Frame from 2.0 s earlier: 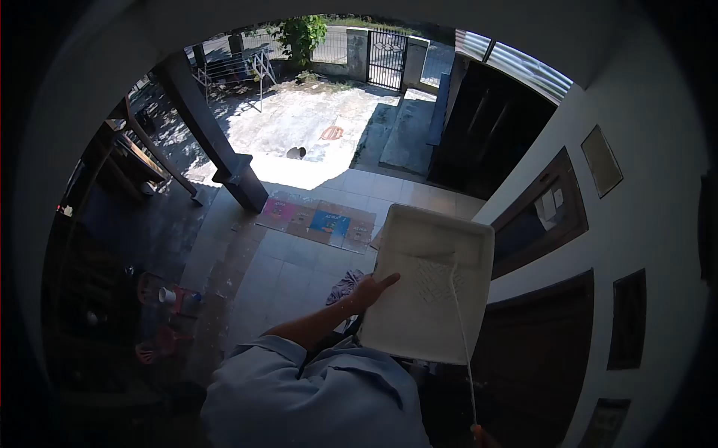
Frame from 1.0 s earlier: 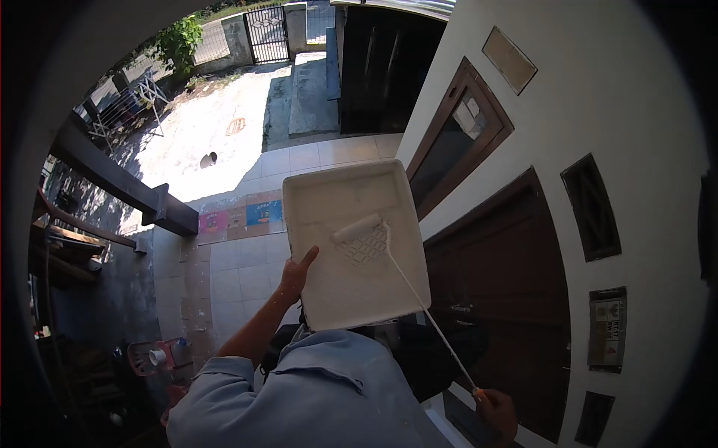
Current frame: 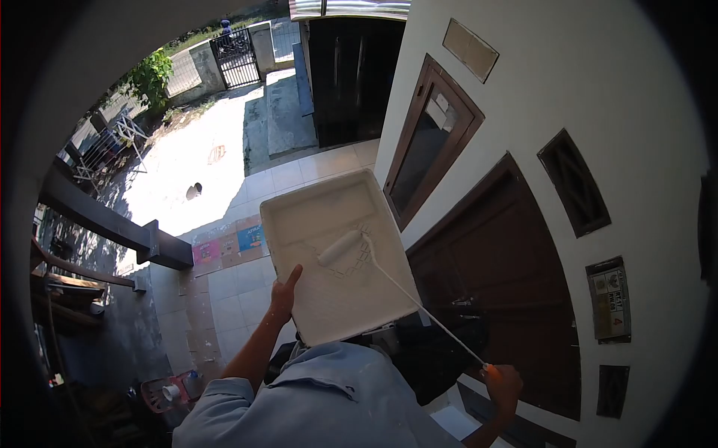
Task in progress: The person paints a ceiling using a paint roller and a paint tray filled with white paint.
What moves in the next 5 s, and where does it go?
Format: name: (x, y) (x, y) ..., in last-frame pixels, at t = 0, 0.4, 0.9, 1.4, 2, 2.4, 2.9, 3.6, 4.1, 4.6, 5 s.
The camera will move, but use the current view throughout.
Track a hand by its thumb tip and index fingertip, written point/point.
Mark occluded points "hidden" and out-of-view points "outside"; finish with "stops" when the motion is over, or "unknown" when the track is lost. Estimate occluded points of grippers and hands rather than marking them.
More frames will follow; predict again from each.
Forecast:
right hand: (483, 375)/(494, 371) (477, 379)/(488, 372) (482, 384)/(492, 376) (477, 380)/(484, 373) (482, 376)/(493, 367) (479, 372)/(492, 365) (485, 366)/(497, 360) (470, 362)/(480, 364) (481, 371)/(491, 372) (465, 376)/(475, 378) (462, 393)/(463, 403)

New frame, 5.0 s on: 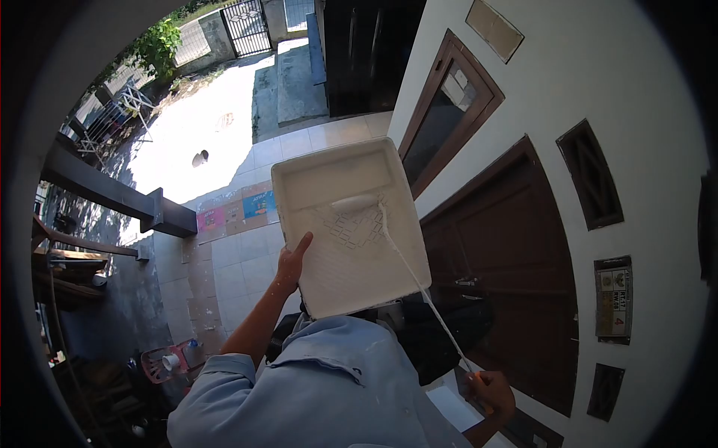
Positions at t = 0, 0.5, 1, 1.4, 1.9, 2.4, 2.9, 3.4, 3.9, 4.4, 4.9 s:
white paint tray: (351, 227) (353, 225) (364, 217) (370, 216) (360, 233) (352, 226) stops
long paint roller with orange handle: (421, 287) (425, 303) (428, 291) (444, 292) (468, 309) (447, 292) (437, 286) stops
left hand: (310, 234)/(311, 238) (310, 234)/(310, 237) (310, 218)/(315, 219) (320, 194)/(327, 193) (317, 229)/(325, 226) (308, 236)/(310, 239) stops
right hand: (467, 376)/(467, 386) (481, 388)/(471, 394) (474, 388)/(465, 402) (484, 386)/(469, 395) (498, 391)/(489, 395) (484, 382)/(483, 380) (478, 381)/(475, 382) stops

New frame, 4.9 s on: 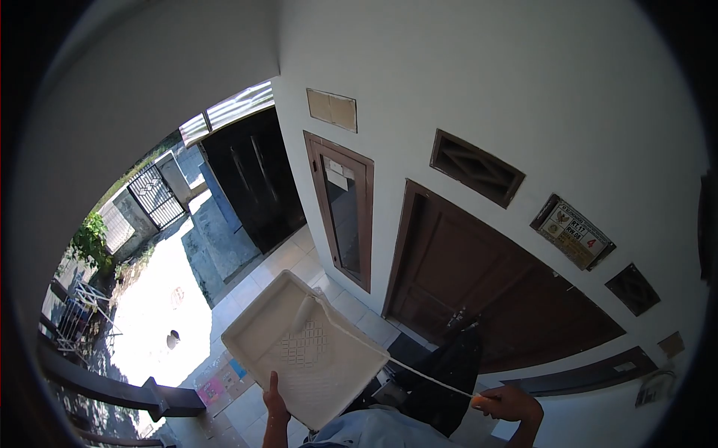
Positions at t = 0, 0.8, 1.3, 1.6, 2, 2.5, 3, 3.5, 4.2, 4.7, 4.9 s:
right hand: (475, 402)/(477, 405) (472, 407)/(472, 408) (476, 403)/(476, 409) (476, 399)/(476, 408) (475, 398)/(476, 407) (482, 395)/(483, 403) (485, 390)/(485, 397) (479, 394)/(482, 396) stops

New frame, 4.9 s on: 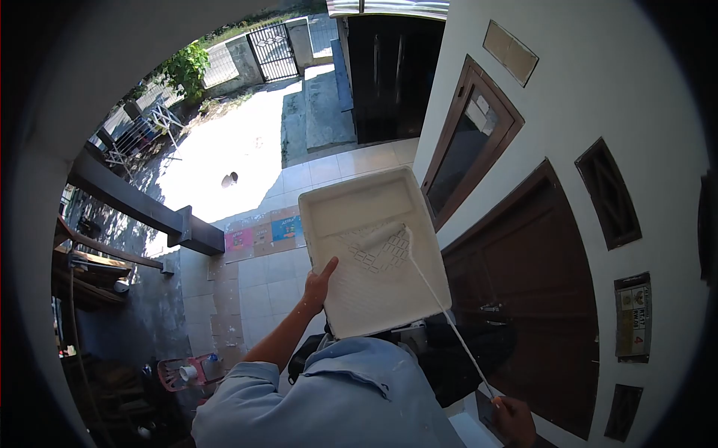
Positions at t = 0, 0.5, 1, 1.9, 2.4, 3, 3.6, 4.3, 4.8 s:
white paint tray: (374, 252) (375, 252) (376, 251) (376, 252) (376, 251) (377, 252) (374, 252) (376, 253) (385, 237)
long paint roller with orange handle: (441, 306) (441, 308) (445, 312) (440, 315) (443, 322) (442, 317) (440, 310) (483, 247) (629, 136)
left hand: (335, 259)/(337, 263) (336, 260)/(336, 264) (337, 260)/(336, 263) (337, 259)/(336, 264) (338, 260)/(336, 261) (337, 259)/(336, 263) (336, 260)/(333, 262) (335, 262)/(336, 260) (338, 234)/(341, 233)
right hand: (499, 401)/(494, 414) (494, 400)/(489, 406) (501, 399)/(493, 410) (493, 403)/(485, 412) (494, 409)/(484, 417) (494, 407)/(484, 416) (487, 398)/(478, 407) (507, 377)/(493, 378) (586, 315)/(568, 314)

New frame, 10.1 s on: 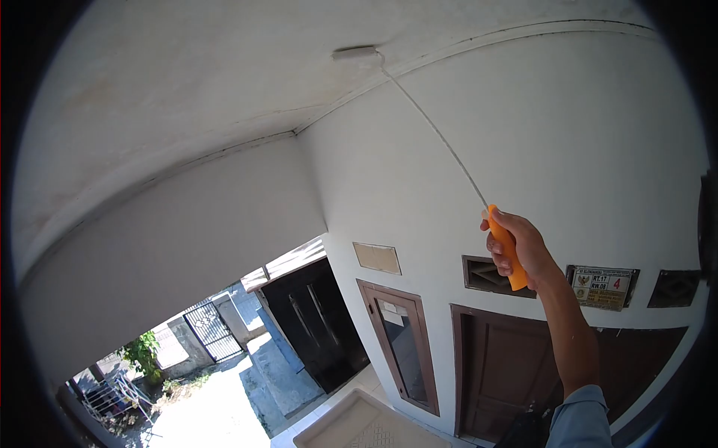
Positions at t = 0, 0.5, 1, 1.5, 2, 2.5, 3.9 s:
white paint tray: hidden hidden (361, 425) (361, 426) (374, 436) (384, 447) (382, 445)
long paint roller with orange handle: hidden hidden (434, 144) (460, 204) (467, 348) (456, 419) outside

